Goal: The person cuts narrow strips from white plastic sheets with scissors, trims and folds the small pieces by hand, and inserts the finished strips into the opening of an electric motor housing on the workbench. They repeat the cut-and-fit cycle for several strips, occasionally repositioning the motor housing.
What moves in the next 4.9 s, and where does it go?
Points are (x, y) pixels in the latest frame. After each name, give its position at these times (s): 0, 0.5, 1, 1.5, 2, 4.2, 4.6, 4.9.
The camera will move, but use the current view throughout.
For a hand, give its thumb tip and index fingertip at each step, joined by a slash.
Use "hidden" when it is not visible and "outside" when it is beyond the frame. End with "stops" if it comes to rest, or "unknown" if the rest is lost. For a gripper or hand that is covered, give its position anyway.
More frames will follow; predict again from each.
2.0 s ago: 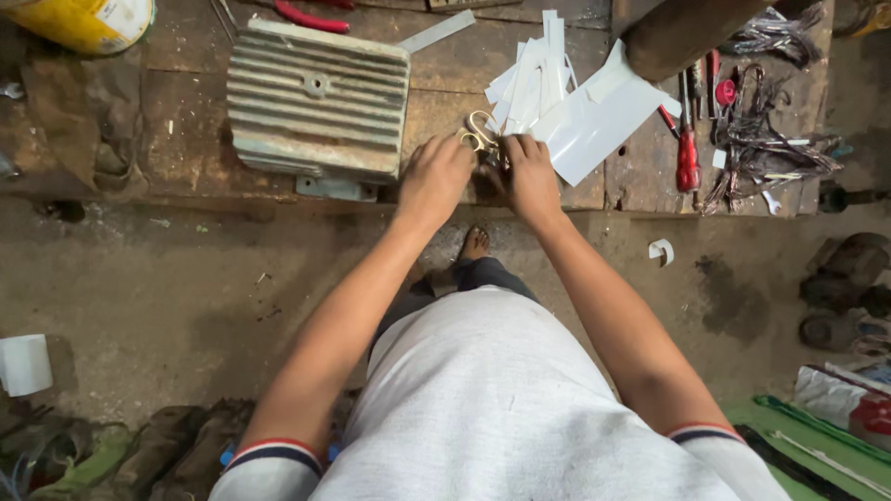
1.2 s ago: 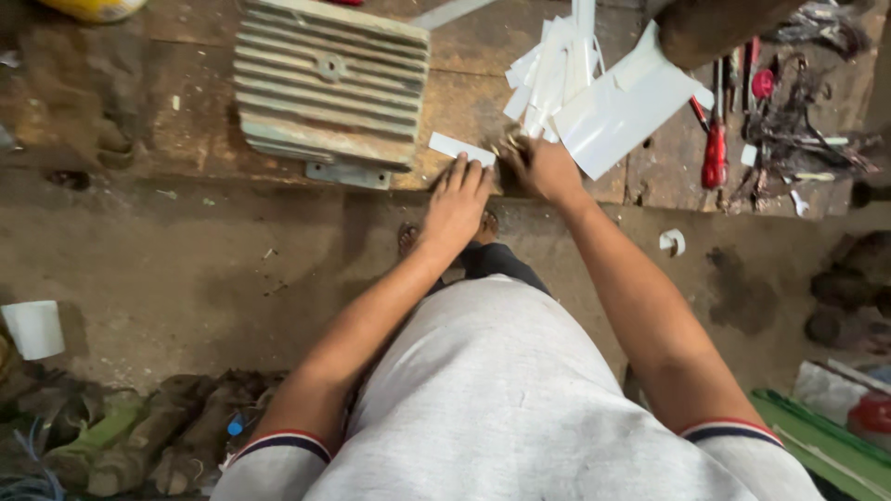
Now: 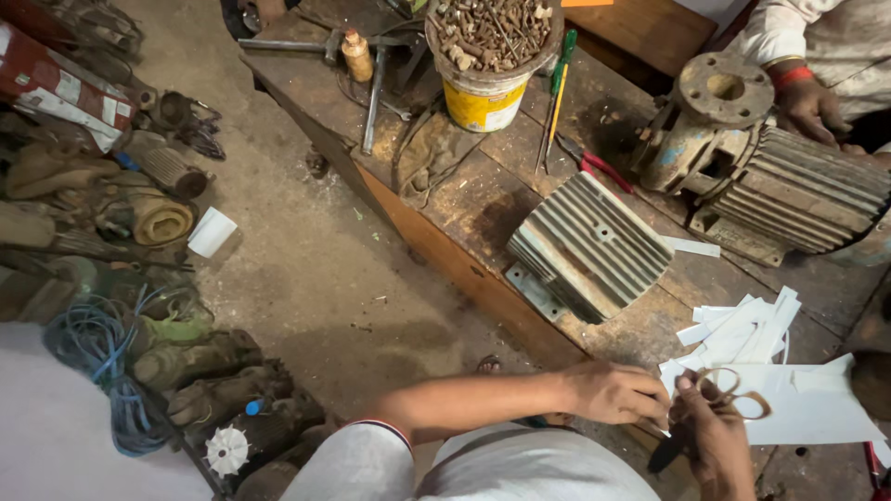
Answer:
brass-handled scissors: (704, 412) (726, 427) (697, 419) (657, 410) (663, 400) (706, 382) stops
narrow white plastic strip: (670, 390) (681, 379) (612, 334) (612, 342) (612, 339) hidden hidden hidden
left hand: (650, 421)/(665, 425) (674, 385)/(671, 376) (649, 374)/(650, 371) (606, 389)/(627, 370) (607, 385)/(630, 367) (595, 240)/(584, 208) stops
right hand: (683, 383)/(681, 386) (692, 396)/(697, 388) (678, 399)/(696, 392) (638, 381)/(647, 372) (641, 380)/(646, 362) (582, 279)/(601, 257) (579, 285)/(594, 268) (577, 292)/(590, 284)

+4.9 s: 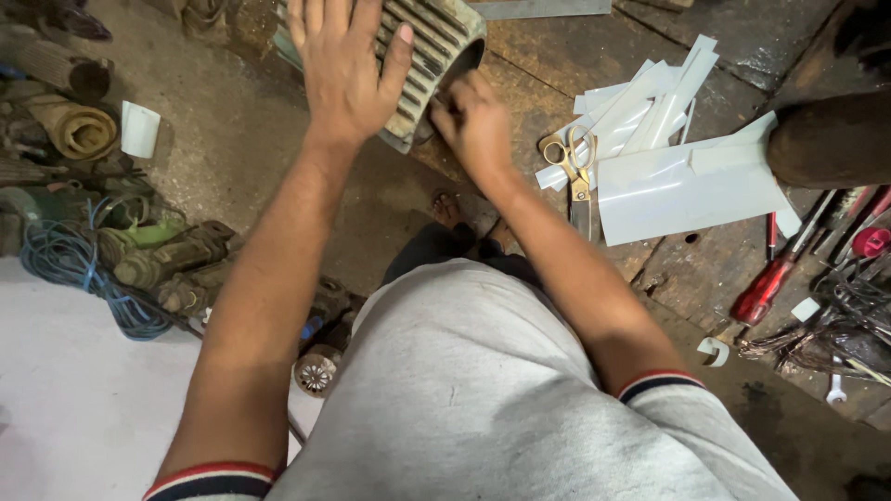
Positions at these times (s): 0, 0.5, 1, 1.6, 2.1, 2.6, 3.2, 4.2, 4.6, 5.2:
narrow white plastic strip: hidden hidden hidden hidden hidden hidden hidden hidden (525, 169) (524, 217)
left hand: (405, 29)/outside (411, 27)/outside (302, 5)/(328, 26) (388, 57)/(412, 47) (412, 30)/(428, 43) (410, 27)/(424, 43) outside/(413, 20) (234, 21)/(250, 17) (445, 219)/(456, 204) (514, 206)/(524, 194)
right hand: (437, 109)/(450, 94) (431, 101)/(434, 81) (457, 121)/(456, 96) (515, 150)/(510, 140) (531, 111)/(529, 103) (516, 120)/(520, 111) (486, 112)/(488, 107) (519, 201)/(551, 194) (527, 222)/(529, 203) (530, 236)/(537, 219)

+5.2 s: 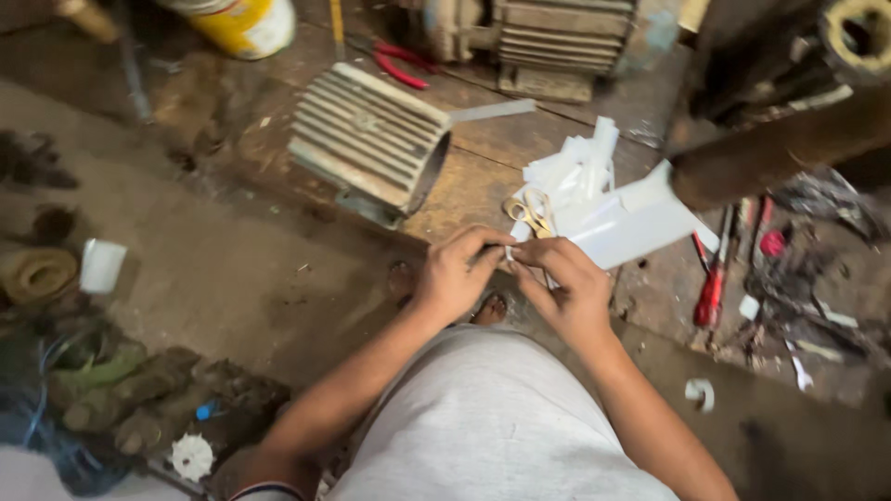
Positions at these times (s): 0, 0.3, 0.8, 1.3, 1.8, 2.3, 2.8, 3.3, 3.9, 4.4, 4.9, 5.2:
brass-handled scissors: (539, 227) (539, 227) (539, 227) (539, 227) (539, 227) (539, 227) (539, 227) (539, 227) (537, 226) (548, 266) (553, 271) (547, 243)
narrow white plastic strip: (508, 255) (526, 253) (543, 265) (546, 252) (531, 260) (541, 266) (530, 276) (522, 295) (475, 230) (483, 244) stops
left hand: (498, 249)/(504, 238) (515, 253)/(522, 241) (551, 251)/(547, 235) (539, 260)/(536, 246) (517, 270)/(519, 240) (530, 262)/(532, 252) (532, 258)/(529, 244) (529, 274)/(527, 265) (505, 246)/(509, 236) (499, 281)/(508, 257) (501, 292)/(510, 261) (500, 272)/(511, 261)
right hand: (517, 268)/(520, 252) (538, 268)/(543, 258) (568, 246)/(571, 240) (554, 253)/(558, 252) (563, 250)/(569, 239) (548, 274)/(554, 264) (547, 260)/(550, 257) (544, 276)/(545, 269) (526, 229)/(545, 203) (532, 255)/(532, 238) (532, 262)/(532, 245) (528, 238)/(532, 222)

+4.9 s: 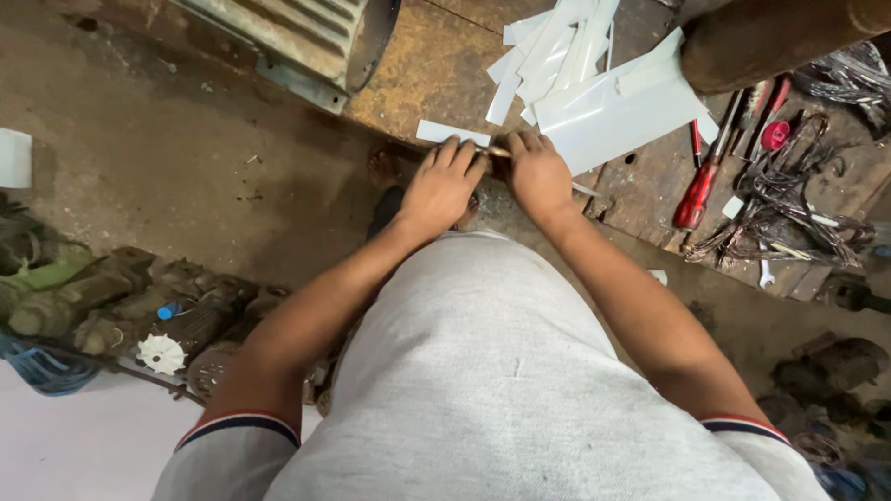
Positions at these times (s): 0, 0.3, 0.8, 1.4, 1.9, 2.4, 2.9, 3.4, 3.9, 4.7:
brass-handled scissors: (529, 166) (525, 133) (558, 137) (567, 155) (549, 132) (526, 159) (525, 148) (527, 118) stops
narrow white plastic strip: (452, 135) (451, 133) (514, 158) (505, 155) (478, 112) (449, 138) (450, 137) (478, 120) (387, 101) hidden
left hand: (470, 191)/(482, 155) (470, 168)/(483, 154) (519, 198)/(514, 182) (509, 137)/(503, 130) (492, 124)/(491, 119) (468, 187)/(480, 150) (469, 175)/(480, 156) (448, 114)/(449, 99) (347, 110)/(341, 99) (288, 157)/(271, 131)
right hand: (507, 155)/(508, 135) (503, 127)/(510, 106) (513, 128)/(518, 124) (525, 149)/(528, 139) (521, 126)/(535, 110) (499, 146)/(507, 131) (505, 134)/(510, 116) (483, 131)/(498, 93) (384, 116)/(384, 82) (346, 53)/(356, 33)

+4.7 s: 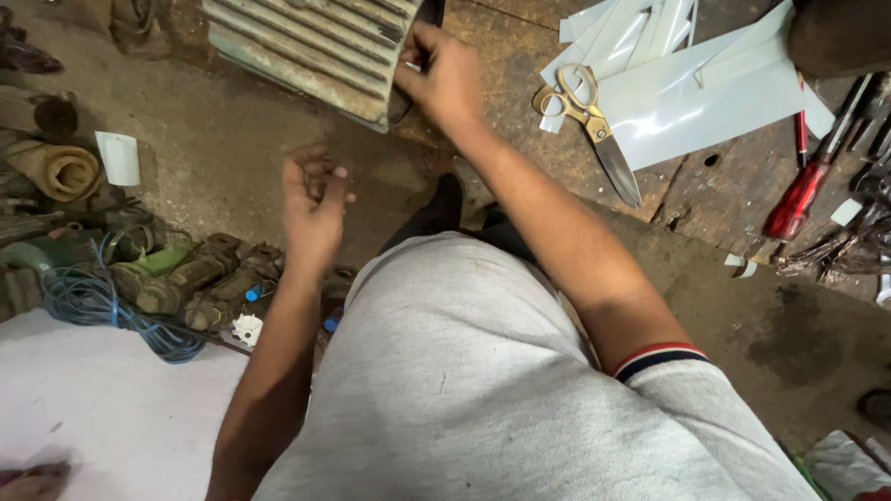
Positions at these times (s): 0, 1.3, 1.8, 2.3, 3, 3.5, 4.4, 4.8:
narrow white plastic strip: hidden hidden hidden hidden (533, 115) (518, 266) outside outside
left hand: (341, 175)/(325, 151) outside (202, 2)/outside (202, 48)/(192, 20) (382, 175)/(385, 163) (519, 257)/(527, 232) outside outside
right hand: (392, 63)/(402, 41) (403, 87)/(402, 65) (438, 123)/(422, 82) (519, 184)/(550, 139) (514, 178)/(523, 143) (538, 265)/(549, 251) outside outside

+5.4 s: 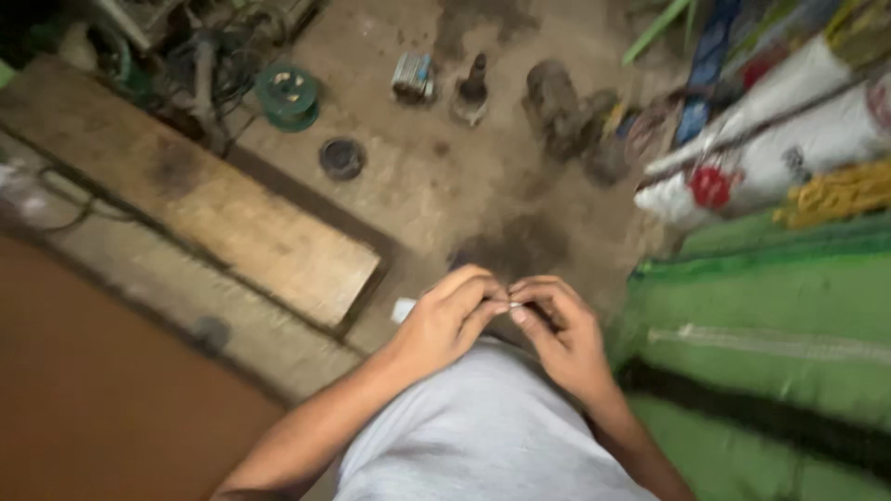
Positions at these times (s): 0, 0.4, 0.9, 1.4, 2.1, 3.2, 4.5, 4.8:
narrow white plastic strip: (512, 305) (470, 153) outside outside outside outside outside (434, 61)
left hand: (502, 305)/(501, 295) (474, 172)/(463, 153) outside outside outside outside outside outside
right hand: (515, 314)/(516, 301) (485, 143)/(486, 133) outside (484, 58)/(490, 52) (443, 10)/(452, 22) outside outside (418, 67)/(418, 72)

